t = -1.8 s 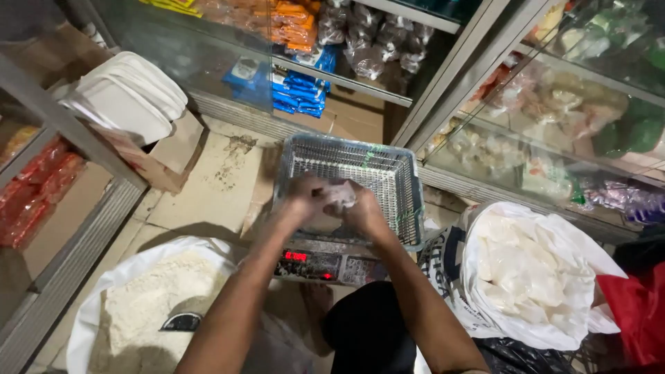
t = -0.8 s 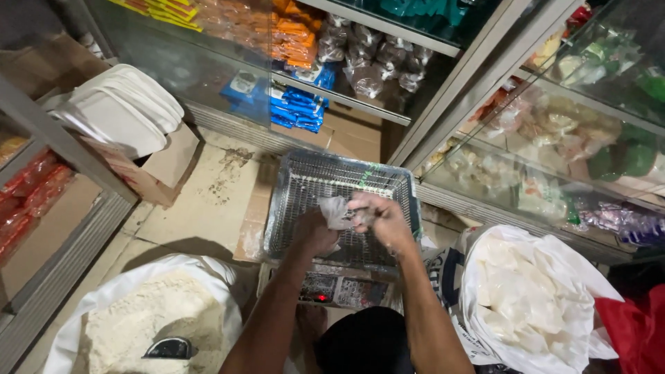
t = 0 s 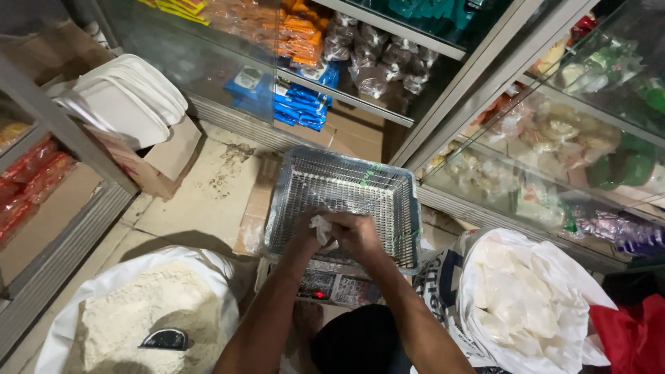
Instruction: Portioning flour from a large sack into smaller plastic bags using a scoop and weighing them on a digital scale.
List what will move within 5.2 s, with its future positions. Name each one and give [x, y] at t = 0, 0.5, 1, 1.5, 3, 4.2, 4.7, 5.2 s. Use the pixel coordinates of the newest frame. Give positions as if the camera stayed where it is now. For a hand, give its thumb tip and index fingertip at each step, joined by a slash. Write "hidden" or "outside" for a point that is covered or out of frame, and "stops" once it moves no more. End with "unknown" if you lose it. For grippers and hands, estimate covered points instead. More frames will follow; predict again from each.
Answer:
small plastic bag of flour: [325, 234] [329, 222] [336, 220] [334, 227] hidden [434, 187] [333, 198] [319, 235]
left hand: [336, 219]/[326, 211] [340, 225]/[333, 221] [348, 221]/[335, 224] [345, 220]/[343, 214] [343, 221]/[338, 216] [395, 177]/[405, 175] [337, 176]/[341, 174] [320, 218]/[324, 209]
right hand: [331, 222]/[323, 215] [324, 213]/[322, 212] [338, 208]/[332, 210] [338, 233]/[331, 243] [318, 214]/[318, 207] [357, 221]/[368, 209] [345, 178]/[341, 182] [323, 216]/[323, 208]

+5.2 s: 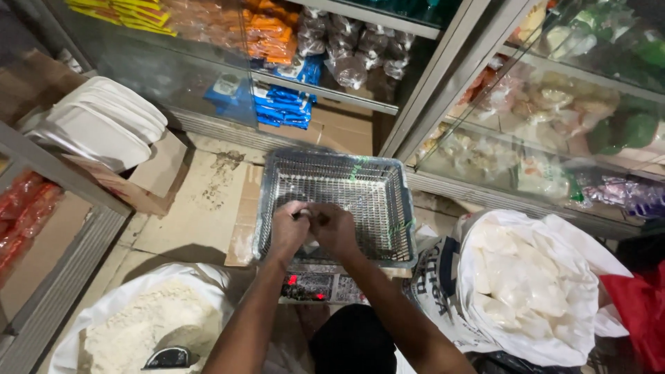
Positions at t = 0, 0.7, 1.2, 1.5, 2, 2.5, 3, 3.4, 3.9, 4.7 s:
small plastic bag of flour: [309, 234] [321, 235] [323, 237] [327, 244] [322, 232] [314, 227] [353, 227] [480, 257] [511, 264] hidden
left hand: [308, 216]/[312, 206] [318, 219]/[318, 203] [320, 211]/[327, 205] [326, 218]/[334, 214] [322, 210]/[323, 223] [328, 234]/[336, 225] [347, 204]/[336, 204] [476, 253]/[461, 225] [515, 284]/[515, 260] [425, 256]/[418, 254]
right hand: [310, 214]/[310, 206] [327, 215]/[338, 206] [324, 216]/[324, 213] [330, 212]/[323, 213] [323, 225]/[322, 206] [319, 229]/[323, 217] [368, 234]/[369, 207] [467, 275]/[495, 237] [523, 253]/[527, 241] [449, 223]/[451, 220]

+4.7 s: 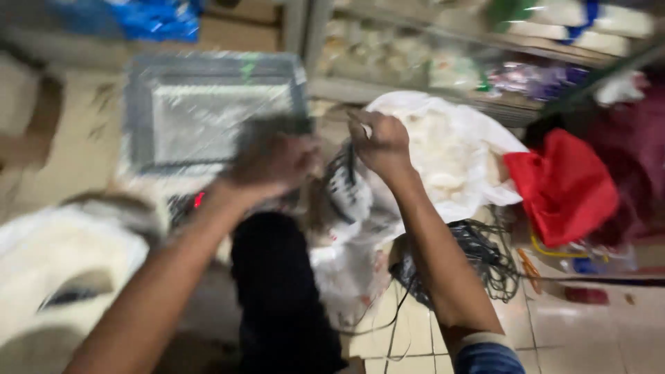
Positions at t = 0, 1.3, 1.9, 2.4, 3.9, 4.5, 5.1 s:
clear plastic bag: hidden [218, 328] [225, 315] [229, 319] outside outside outside
left hand: [318, 155]/[318, 158] outside outside outside outside outside outside
right hand: [350, 125]/[354, 123] [215, 314]/[221, 316] [228, 325]/[222, 314] [220, 316]/[222, 308] outside outside outside

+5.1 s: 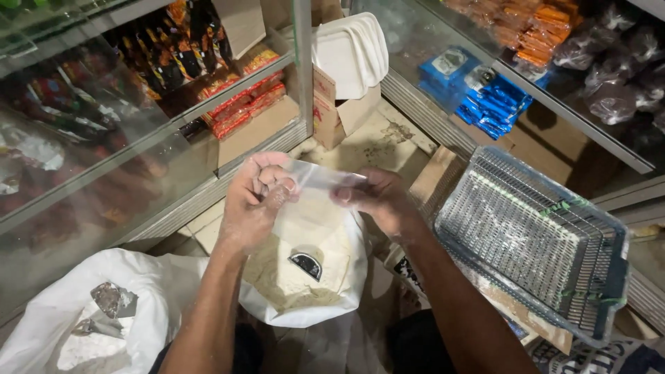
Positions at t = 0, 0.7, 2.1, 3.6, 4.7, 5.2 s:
clear plastic bag: [315, 203] [323, 212] [308, 224] [312, 232] [314, 225] [312, 226]
left hand: [292, 186]/[288, 159] [310, 173]/[308, 203] [306, 193]/[312, 183] [315, 192]/[307, 204] [314, 218]/[313, 211] [305, 205]/[303, 199]
right hand: [337, 199]/[337, 188] [356, 172]/[345, 187] [329, 188]/[337, 164] [329, 195]/[322, 190] [318, 211]/[326, 211] [322, 210]/[321, 192]

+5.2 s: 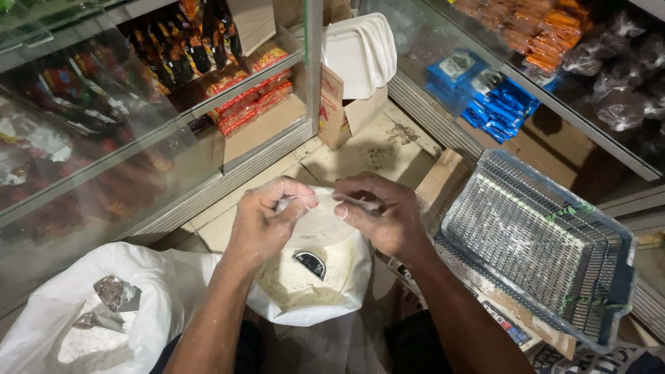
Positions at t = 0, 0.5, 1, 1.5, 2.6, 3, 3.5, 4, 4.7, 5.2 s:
clear plastic bag: [323, 223] [331, 228] [312, 262] [325, 207] [322, 201] [309, 194] [305, 171] [331, 187] [320, 184] [323, 160]
left hand: [316, 202]/[314, 196] [322, 202]/[315, 226] [322, 196]/[316, 204] [333, 217]/[331, 217] [320, 210]/[326, 215] [310, 202]/[311, 204] [303, 191]/[301, 192] [323, 189]/[319, 190] [298, 167]/[307, 182] [325, 194]/[309, 196]
right hand: [334, 207]/[333, 189] [337, 202]/[335, 210] [330, 220]/[329, 206] [331, 211]/[334, 219] [348, 192]/[351, 185] [329, 211]/[321, 207] [354, 183]/[353, 179] [352, 177]/[358, 172] [345, 171]/[333, 195] [350, 177]/[352, 173]

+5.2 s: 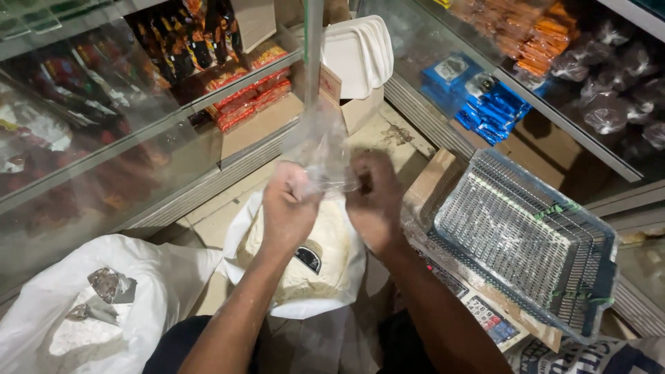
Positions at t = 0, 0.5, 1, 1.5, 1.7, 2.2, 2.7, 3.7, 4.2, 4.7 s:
clear plastic bag: [322, 154] [300, 168] [316, 193] [307, 196] [293, 191] [232, 183] [233, 187] [287, 218] [308, 221] [305, 229]
metal scoop: [308, 259] [308, 259] [308, 259] [308, 259] [308, 259] [305, 248] [308, 210] [332, 222] [321, 201] [295, 188]
left hand: [324, 186]/[308, 188] [289, 177]/[280, 160] [312, 209]/[308, 176] [297, 209]/[295, 212] [275, 203]/[274, 202] [205, 183]/[201, 172] [209, 183]/[200, 173] [260, 195]/[260, 208] [289, 200]/[289, 209] [290, 208]/[290, 211]
right hand: [349, 170]/[350, 166] [321, 183]/[319, 189] [333, 199]/[340, 202] [320, 225]/[328, 214] [308, 227]/[313, 208] [311, 257]/[312, 238] [313, 219]/[323, 214] [342, 230]/[358, 210] [339, 207]/[355, 183] [322, 202]/[323, 180]

